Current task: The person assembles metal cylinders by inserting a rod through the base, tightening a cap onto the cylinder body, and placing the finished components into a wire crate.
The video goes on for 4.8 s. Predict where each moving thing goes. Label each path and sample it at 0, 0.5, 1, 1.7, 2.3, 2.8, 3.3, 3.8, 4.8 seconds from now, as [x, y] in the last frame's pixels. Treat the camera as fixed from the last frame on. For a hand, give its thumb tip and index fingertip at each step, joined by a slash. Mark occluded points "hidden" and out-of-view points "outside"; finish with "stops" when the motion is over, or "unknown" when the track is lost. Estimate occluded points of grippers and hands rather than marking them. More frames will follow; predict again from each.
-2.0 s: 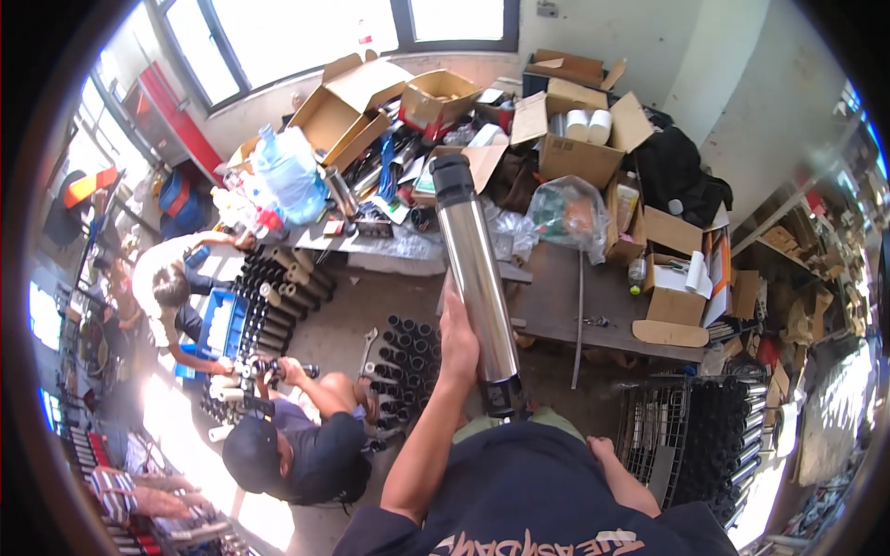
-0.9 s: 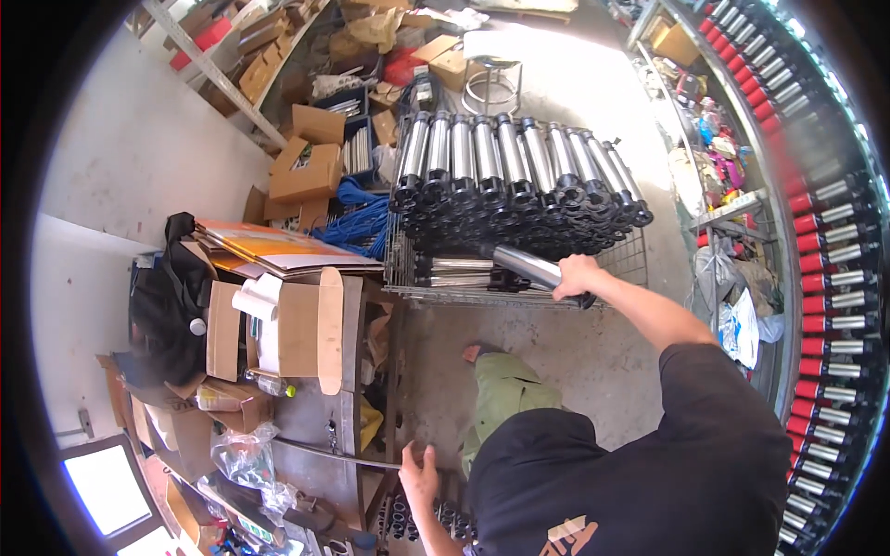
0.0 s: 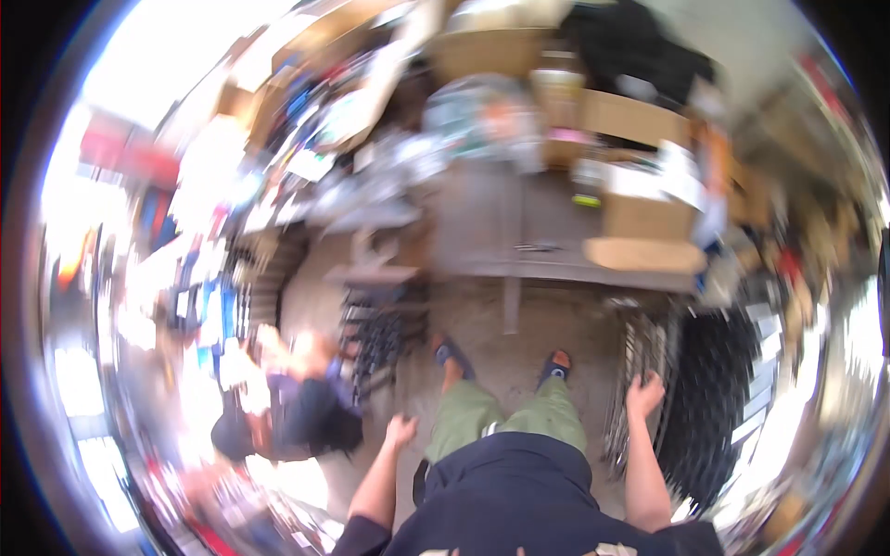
steel cylinder with black end caps: hidden hidden [384, 392] [278, 242] [318, 211] [315, 229] stops
long dark metal rod: [512, 257] [521, 258] [530, 258] [539, 293] [497, 282] [458, 223] [300, 269] [274, 270] [285, 263]
left hand: [416, 419]/[411, 426] [389, 385]/[376, 388] [381, 405]/[382, 414] [263, 201]/[266, 200] [324, 160]/[287, 176] [337, 245]/[336, 198] [297, 270]/[281, 255] [281, 375]/[280, 391] [230, 152]/[235, 154]
right hand: [638, 377]/[651, 373] [557, 300]/[564, 300] [566, 304]/[568, 313] [572, 371]/[582, 387] [543, 386]/[553, 401] [590, 340]/[600, 344] [403, 380]/[431, 405] [305, 172]/[302, 154] [313, 359]/[350, 381]

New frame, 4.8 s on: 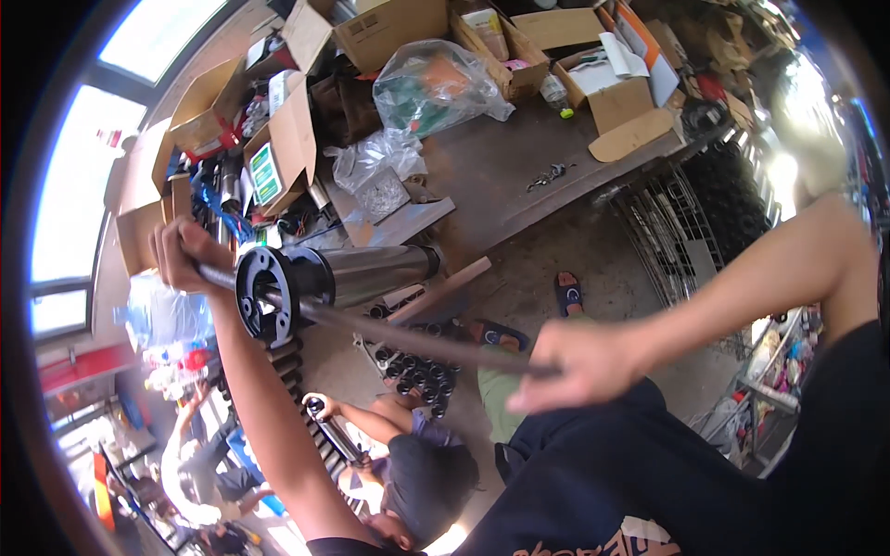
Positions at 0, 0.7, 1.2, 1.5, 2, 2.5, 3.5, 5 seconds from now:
long dark metal rod: [355, 327] [278, 306] [255, 235] [284, 177] [273, 202] [391, 175] [326, 107] [361, 310]
left hand: [186, 228]/[193, 232] [386, 446]/[367, 444] [293, 393]/[294, 411] [246, 327]/[240, 350] [220, 227]/[204, 239] [265, 256]/[248, 254] [258, 301]/[242, 301] [452, 442]/[450, 449]
right hand: [509, 406]/[557, 396] [238, 136]/[215, 131] [277, 77]/[265, 66] [403, 3]/outside [586, 95]/[591, 67] [581, 109]/[596, 105] [464, 3]/outside [521, 330]/[499, 301]

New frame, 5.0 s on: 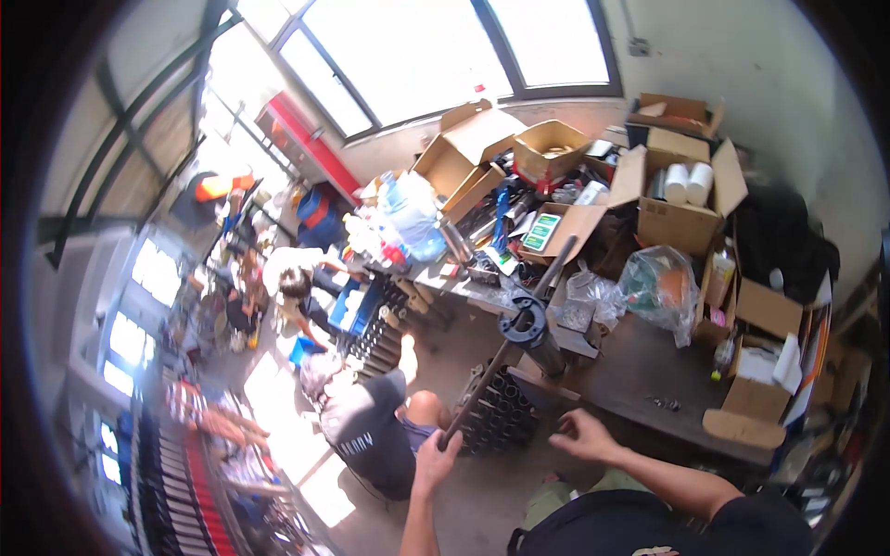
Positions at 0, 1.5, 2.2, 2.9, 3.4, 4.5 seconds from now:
steel cylinder with black end caps: [537, 342] [537, 342] [537, 342] [537, 342] [545, 319] [644, 310]
long dark metal rod: [508, 342] [599, 351] [594, 332] [589, 316] [633, 356] [697, 400]
left hand: [460, 432]/[451, 438] [474, 286]/[487, 283] [534, 328]/[527, 339] [590, 366]/[568, 359] [570, 332]/[561, 332] [638, 319]/[635, 319]
right hand: [551, 438]/[561, 418] [687, 406]/[700, 402] [632, 226]/[630, 218] [511, 496]/[500, 488] [746, 379]/[739, 389] [784, 389]/[770, 403]

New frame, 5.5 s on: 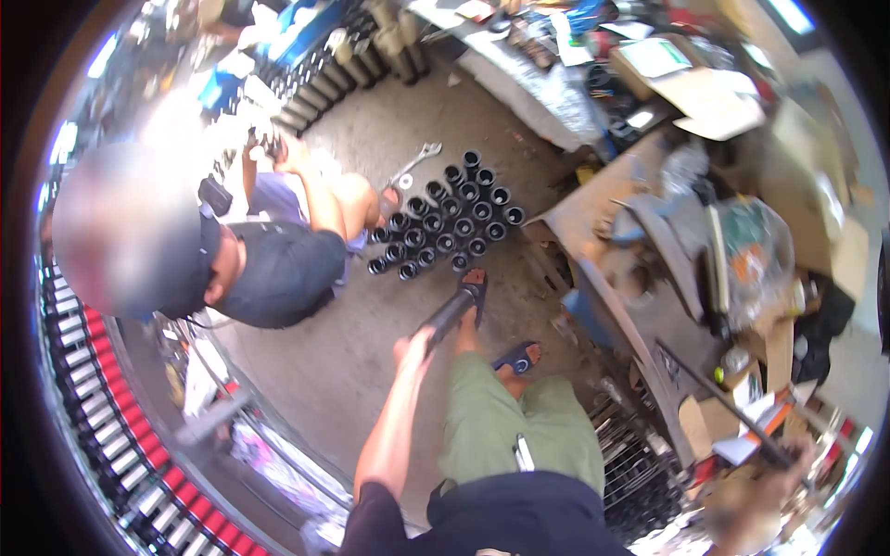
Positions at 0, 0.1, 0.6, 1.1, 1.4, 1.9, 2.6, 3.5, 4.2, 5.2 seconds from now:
steel cylinder with black end caps: [444, 320] [432, 354] [671, 303] [727, 243] [723, 309] [761, 302] [732, 288] stops
long dark metal rod: [723, 403] [713, 404] outside outside outside hidden [798, 266] [691, 192] hidden [851, 338]
left hand: [428, 328]/[427, 341] [398, 429]/[399, 423] [721, 377]/[730, 289] [811, 224]/[789, 186] [727, 369]/[769, 312] [769, 352]/[798, 293] [699, 312]/[672, 298] unknown
right hand: [806, 457]/[788, 460] [793, 456]/[775, 460] [680, 513]/[666, 509] [567, 487]/[552, 498] [579, 509]/[565, 520] outside [841, 227]/[843, 238] [471, 89]/[410, 114] [800, 290]/[808, 281] [775, 398]/[768, 407]

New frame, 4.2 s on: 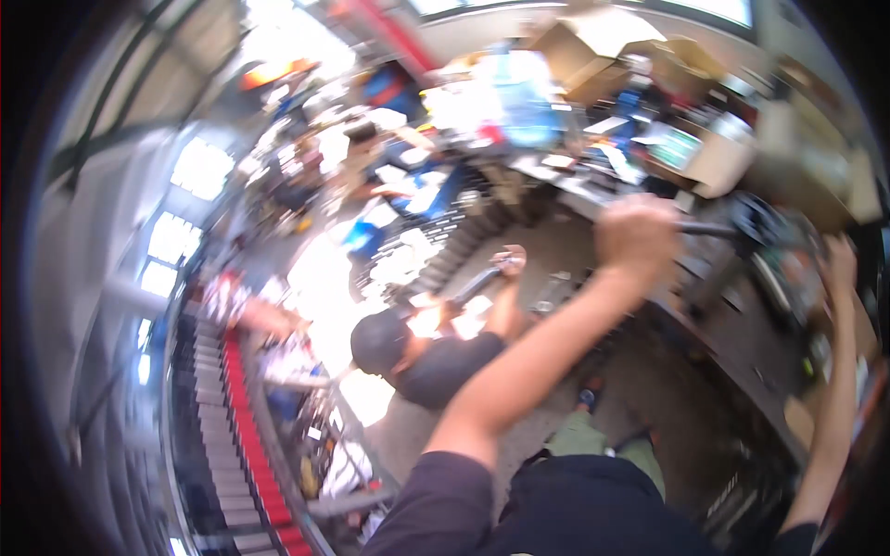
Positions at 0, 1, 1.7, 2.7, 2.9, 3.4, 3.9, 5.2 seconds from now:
steel cylinder with black end caps: [727, 260] [727, 260] [727, 260] [703, 348] [733, 340] [749, 300] [750, 295] [746, 343]
long dark metal rod: [730, 232] [725, 229] [743, 274] [746, 358] [748, 333] [740, 352] stops
left hand: [662, 219]/[659, 226] [664, 154]/[646, 156] [665, 135]/[667, 110] [680, 315]/[697, 347] [711, 302]/[731, 335] [720, 268]/[764, 304] [692, 271]/[740, 289] [717, 346]/[745, 344]
right hand: [821, 246]/[824, 235] [808, 317]/[811, 329] [760, 351]/[769, 360] [720, 422]/[714, 431] [732, 388]/[728, 390] [719, 447]/[715, 454] [702, 437]/[703, 442] [703, 418]/[701, 409]

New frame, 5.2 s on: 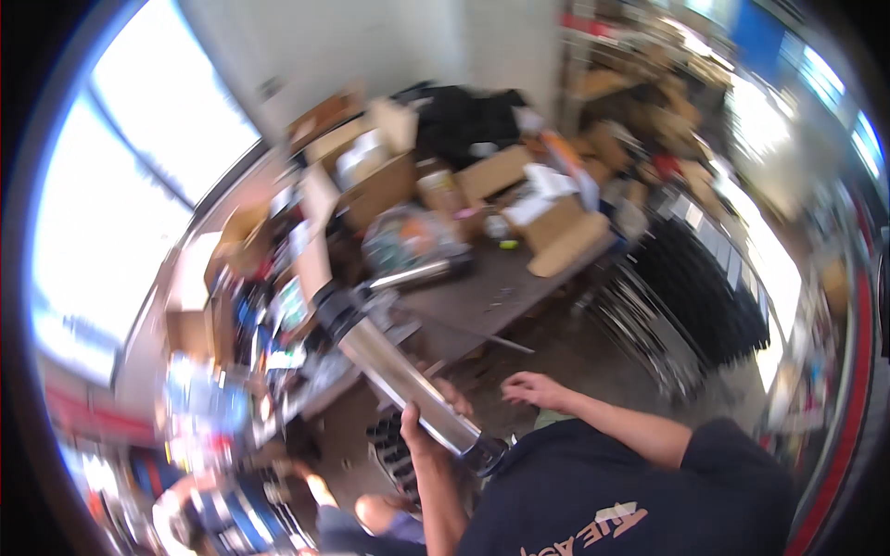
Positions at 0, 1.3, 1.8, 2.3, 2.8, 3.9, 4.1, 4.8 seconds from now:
steel cylinder with black end caps: [406, 382] [704, 335] hidden hidden hidden hidden hidden hidden
steel cylinder with black end caps: hidden hidden hidden [476, 498] [453, 509] [381, 346] [381, 336] [377, 323]
long dark metal rod: [466, 331] [466, 331] [466, 331] [477, 328] [489, 325] [472, 329] [451, 315] [371, 293]
left hand: [405, 406]/[426, 364] [459, 463]/[458, 475] [463, 479]/[460, 486] [470, 496]/[471, 499] [467, 518]/[448, 512] [384, 343]/[362, 331] [385, 339]/[367, 324] [354, 263]/[358, 241]
right hand: [506, 392]/[502, 387] [708, 353]/[714, 353] [559, 359]/[569, 335] [537, 320]/[544, 315] [559, 337]/[574, 340] [585, 348]/[596, 351] [575, 300]/[584, 293] [328, 465]/[328, 460]

